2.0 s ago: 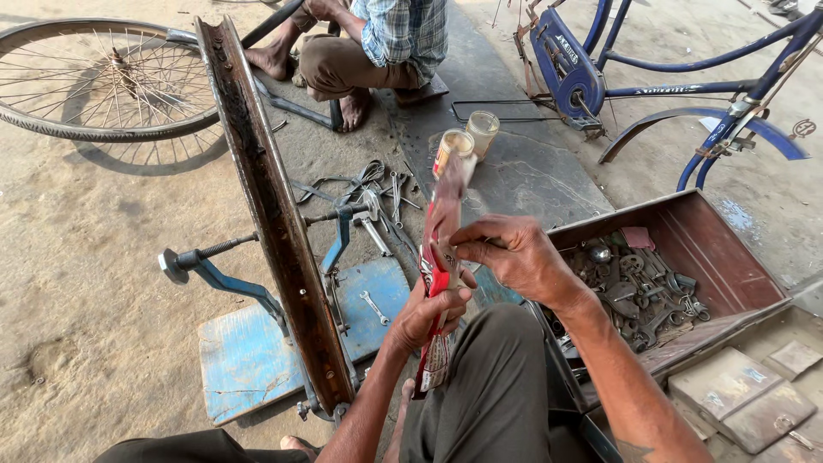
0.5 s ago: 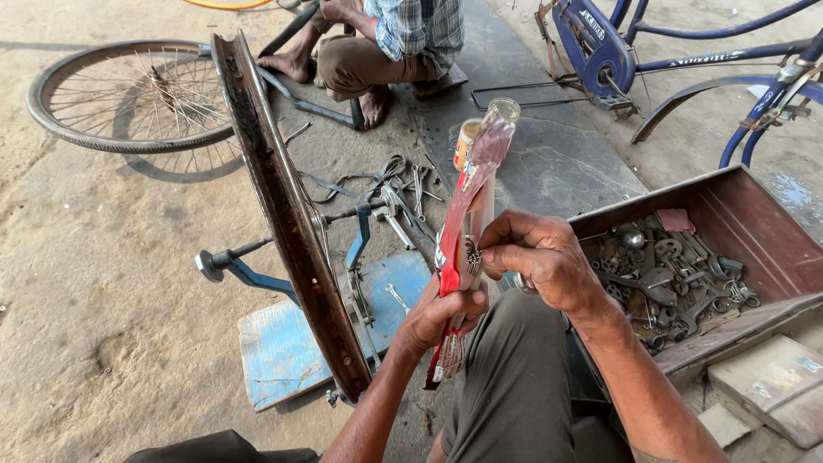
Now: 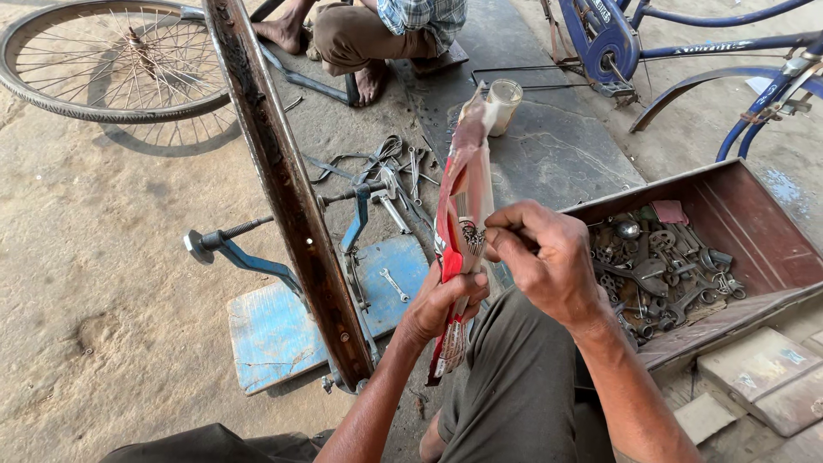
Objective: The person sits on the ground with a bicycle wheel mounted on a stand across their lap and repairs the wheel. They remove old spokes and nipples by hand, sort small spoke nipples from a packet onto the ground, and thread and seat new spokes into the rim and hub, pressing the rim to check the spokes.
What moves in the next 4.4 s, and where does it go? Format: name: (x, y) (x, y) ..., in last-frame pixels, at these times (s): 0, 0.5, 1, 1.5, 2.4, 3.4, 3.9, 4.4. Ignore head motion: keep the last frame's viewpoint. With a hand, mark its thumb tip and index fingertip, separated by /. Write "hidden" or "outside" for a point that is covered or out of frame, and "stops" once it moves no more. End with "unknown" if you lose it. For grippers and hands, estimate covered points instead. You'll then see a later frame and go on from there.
red spoke packet: (460, 238) (457, 249) (461, 267) (463, 289) (375, 419) (382, 340) stops
shiny new spoke: hidden (473, 254) (498, 213) (580, 138) (479, 236) (623, 371) (411, 320) (528, 224)
rusty tireless bicycle wheel: (289, 199) (289, 199) (289, 199) (289, 199) (289, 199) (289, 199) (289, 199) (271, 234)
round metal spoke key: (537, 259) (541, 246) (544, 232) (654, 126) (489, 239) (633, 421) (432, 400) hidden
left hand: (479, 276)/(484, 269) (475, 290)/(477, 282) (483, 294)/(494, 284) (461, 319)/(443, 314) (414, 345)/(396, 338) (340, 375)/(363, 355) (409, 358)/(449, 364) (257, 301)/(275, 286)
right hand: (498, 229)/(493, 225) (478, 258)/(479, 247) (523, 177)/(515, 152) (670, 48)/(659, 79) (483, 195)/(483, 201) (630, 358)/(615, 359) (413, 356)/(416, 351) (557, 186)/(549, 191)

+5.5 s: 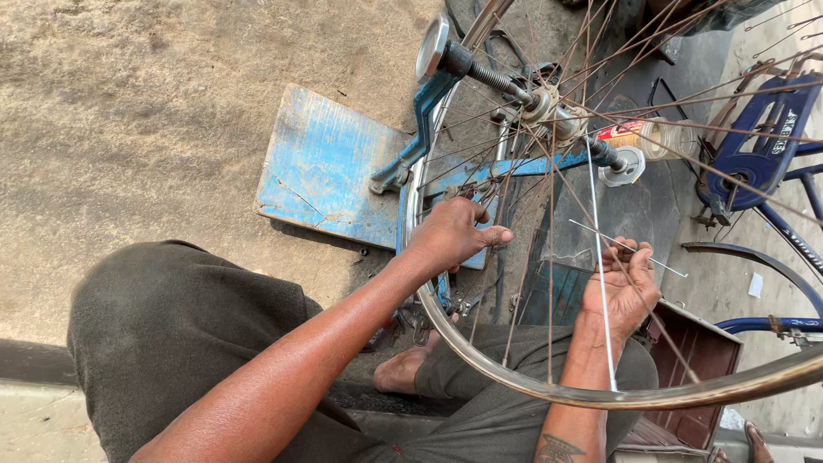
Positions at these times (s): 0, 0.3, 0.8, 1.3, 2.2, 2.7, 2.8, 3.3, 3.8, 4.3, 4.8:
shiny new spoke: (628, 248) (632, 247) (653, 231) (641, 220) (617, 204) (662, 172) (658, 159) (621, 140) (600, 145) (586, 141) (565, 144)
round metal spoke key: hidden hidden hidden hidden (555, 242) (553, 238) (550, 238) (546, 235) (540, 231) (535, 227) (529, 227)
left hand: (511, 236)/(481, 233) (496, 228)/(466, 221) (605, 236)/(543, 282) (603, 242)/(542, 276) (610, 249)/(579, 260) (608, 253)/(597, 249) (606, 250)/(599, 247) (601, 244)/(600, 233) (576, 227)/(581, 232) (578, 235)/(585, 230) (576, 236)/(583, 230)
right hand: (646, 252)/(642, 247) (654, 254)/(645, 250) (672, 236)/(667, 228) (655, 215)/(645, 206) (628, 208)/(617, 192) (667, 165)/(669, 168) (663, 152)/(675, 153) (629, 139)/(627, 126) (616, 155)/(620, 144) (640, 138)/(629, 133) (615, 146)/(612, 141)

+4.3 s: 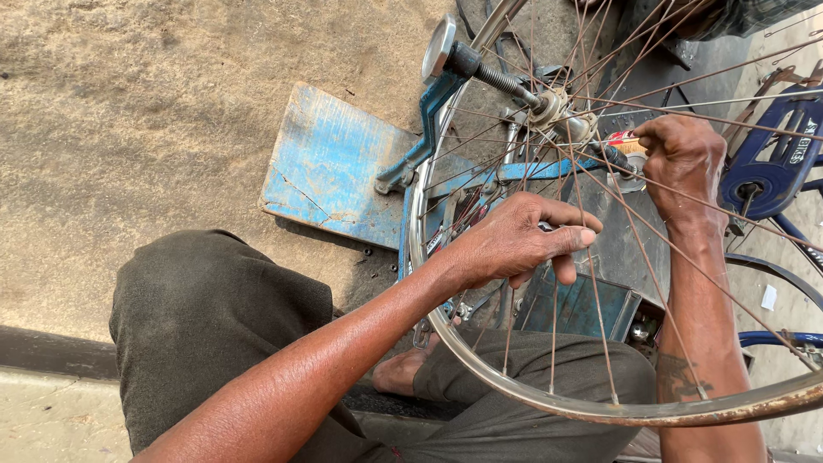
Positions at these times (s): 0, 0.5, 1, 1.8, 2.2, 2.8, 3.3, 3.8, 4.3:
shiny new spoke: (598, 143) (577, 146) (548, 141) (460, 150) (519, 177) (526, 276) (520, 233) (523, 277) (516, 255)
rusty tireless bicycle wheel: (566, 118) (562, 120) (560, 117) (592, 134) (597, 138) (659, 183) (615, 148) (592, 137) (592, 138)
round metal spoke key: (547, 228) (541, 227) hidden hidden hidden hidden hidden hidden (583, 267)
left hand: (590, 237)/(596, 232) (588, 238)/(595, 231) (507, 123)/(502, 122) (310, 116)/(307, 122) (467, 162)/(454, 162) outside (507, 258)/(491, 274) (563, 223)/(562, 204) (551, 208)/(557, 206)
right hand: (652, 141)/(641, 136) (627, 148)/(624, 143) (594, 142)/(599, 147) (566, 322)/(530, 289) (543, 335)/(517, 287) (523, 431)/(496, 399) (604, 380)/(574, 337) (543, 325)/(525, 310) (609, 214)/(566, 211)

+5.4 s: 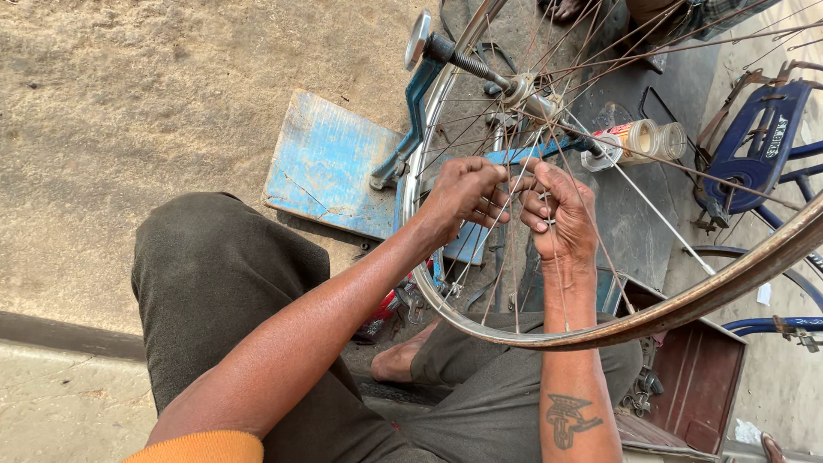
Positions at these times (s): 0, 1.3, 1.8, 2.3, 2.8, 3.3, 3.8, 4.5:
shiny new spoke: (495, 216) (477, 226) (461, 219) (429, 206) (425, 209) (420, 216) (414, 224) (416, 243)
rusty tireless bicycle wheel: (536, 102) (520, 103) (506, 102) (477, 99) (468, 92) (445, 88) (464, 75) (402, 105)
left hand: (507, 169)/(507, 182) (530, 172)/(499, 193) (525, 154)/(478, 168) (494, 150)/(449, 167) (470, 142)/(432, 155) (434, 115)/(423, 130) (470, 135)/(430, 139) (461, 148)/(415, 143)
right hand: (548, 169)/(529, 163) (498, 181)/(490, 170) (487, 175)/(481, 178) (447, 171)/(456, 169) (441, 172)/(435, 166) (416, 189)/(395, 186) (427, 197)/(414, 199) (405, 265)/(404, 238)

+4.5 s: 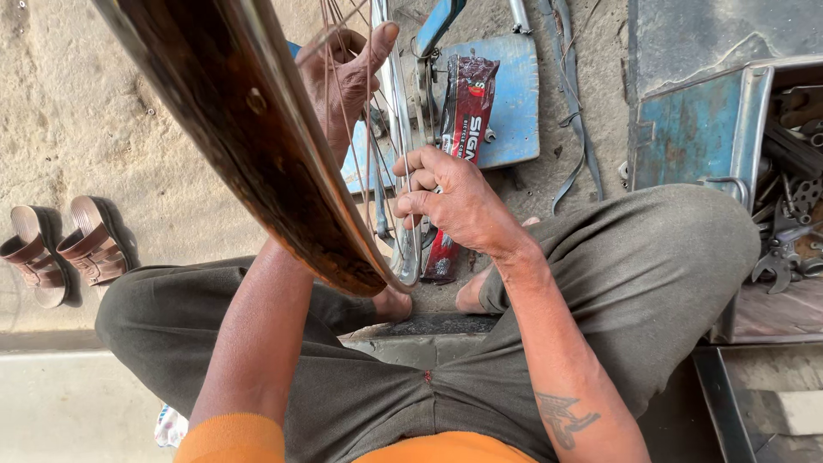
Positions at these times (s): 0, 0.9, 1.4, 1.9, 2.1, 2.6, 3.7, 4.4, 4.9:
shiny new spoke: (411, 174) (407, 162) (410, 119) (440, 145) (444, 159) (431, 165) (424, 167) (418, 170) (418, 171)
rusty tireless bicycle wheel: (296, 51) (295, 134) (452, 80) (423, 107) (430, 118) (418, 125) (411, 124) stops
white pink-dotted nipple packet: (171, 427) (171, 427) (171, 427) (171, 427) (171, 427) (212, 422) (187, 420) (165, 461) outside
left hand: (391, 43)/(366, 67) (364, 35)/(373, 48) (413, 208)/(414, 197) (120, 350)/(127, 341) (163, 426)/(158, 424) (261, 414)/(264, 414) (184, 382)/(146, 408) (153, 432)/(157, 444) (158, 441)/(164, 454)
right hand: (401, 204)/(396, 175) (406, 205)/(406, 185) (435, 185)/(429, 172) (460, 157)/(466, 154) (465, 158)/(473, 152) (455, 167)/(460, 163) (446, 164)/(454, 164) stops

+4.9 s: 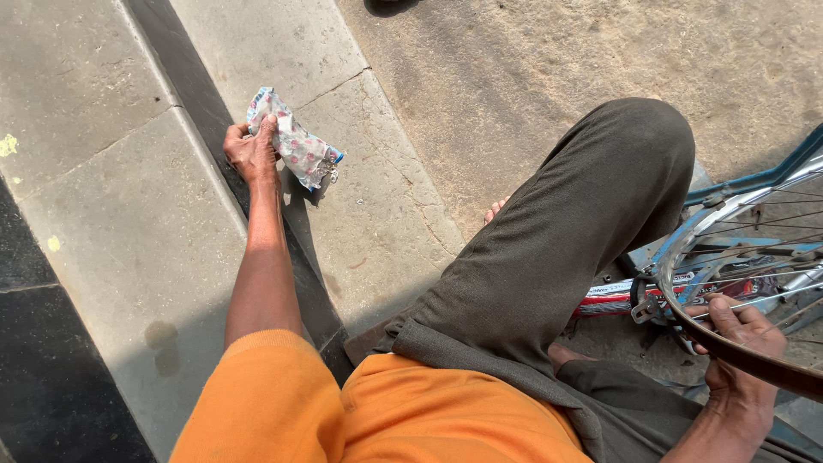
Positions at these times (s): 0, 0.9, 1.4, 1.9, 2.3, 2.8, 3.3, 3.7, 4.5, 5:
shiny new spoke: (765, 300) (765, 299) (762, 299) (763, 298) (759, 300) (749, 295) stops
rusty tireless bicycle wheel: (769, 260) (768, 260) (765, 260) (765, 261) (761, 264) (759, 275) stops
white pink-dotted nipple packet: (294, 139) (284, 131) (289, 135) (296, 127) (294, 128) (303, 137) (300, 148) (302, 142) (311, 136) (319, 131)
small clear bag of washers: hidden (329, 166) (329, 179) (339, 183) stops
left hand: (276, 107)/(259, 117) (322, 163)/(314, 153) (321, 174)/(307, 173) (309, 168)/(295, 156) (297, 165)/(298, 167) (307, 103)/(282, 118) (293, 116)/(281, 134) (292, 102)/(284, 116) (277, 95)/(312, 87) (291, 89)/(316, 87)
right hand: (718, 300)/(710, 303) (719, 299)/(709, 301) (719, 298)/(709, 300) (717, 296)/(709, 299) (720, 294)/(709, 300) (691, 395)/(697, 392) (417, 170)/(410, 163) (317, 149)/(341, 135) (346, 127)/(346, 138) (343, 120)/(346, 132)

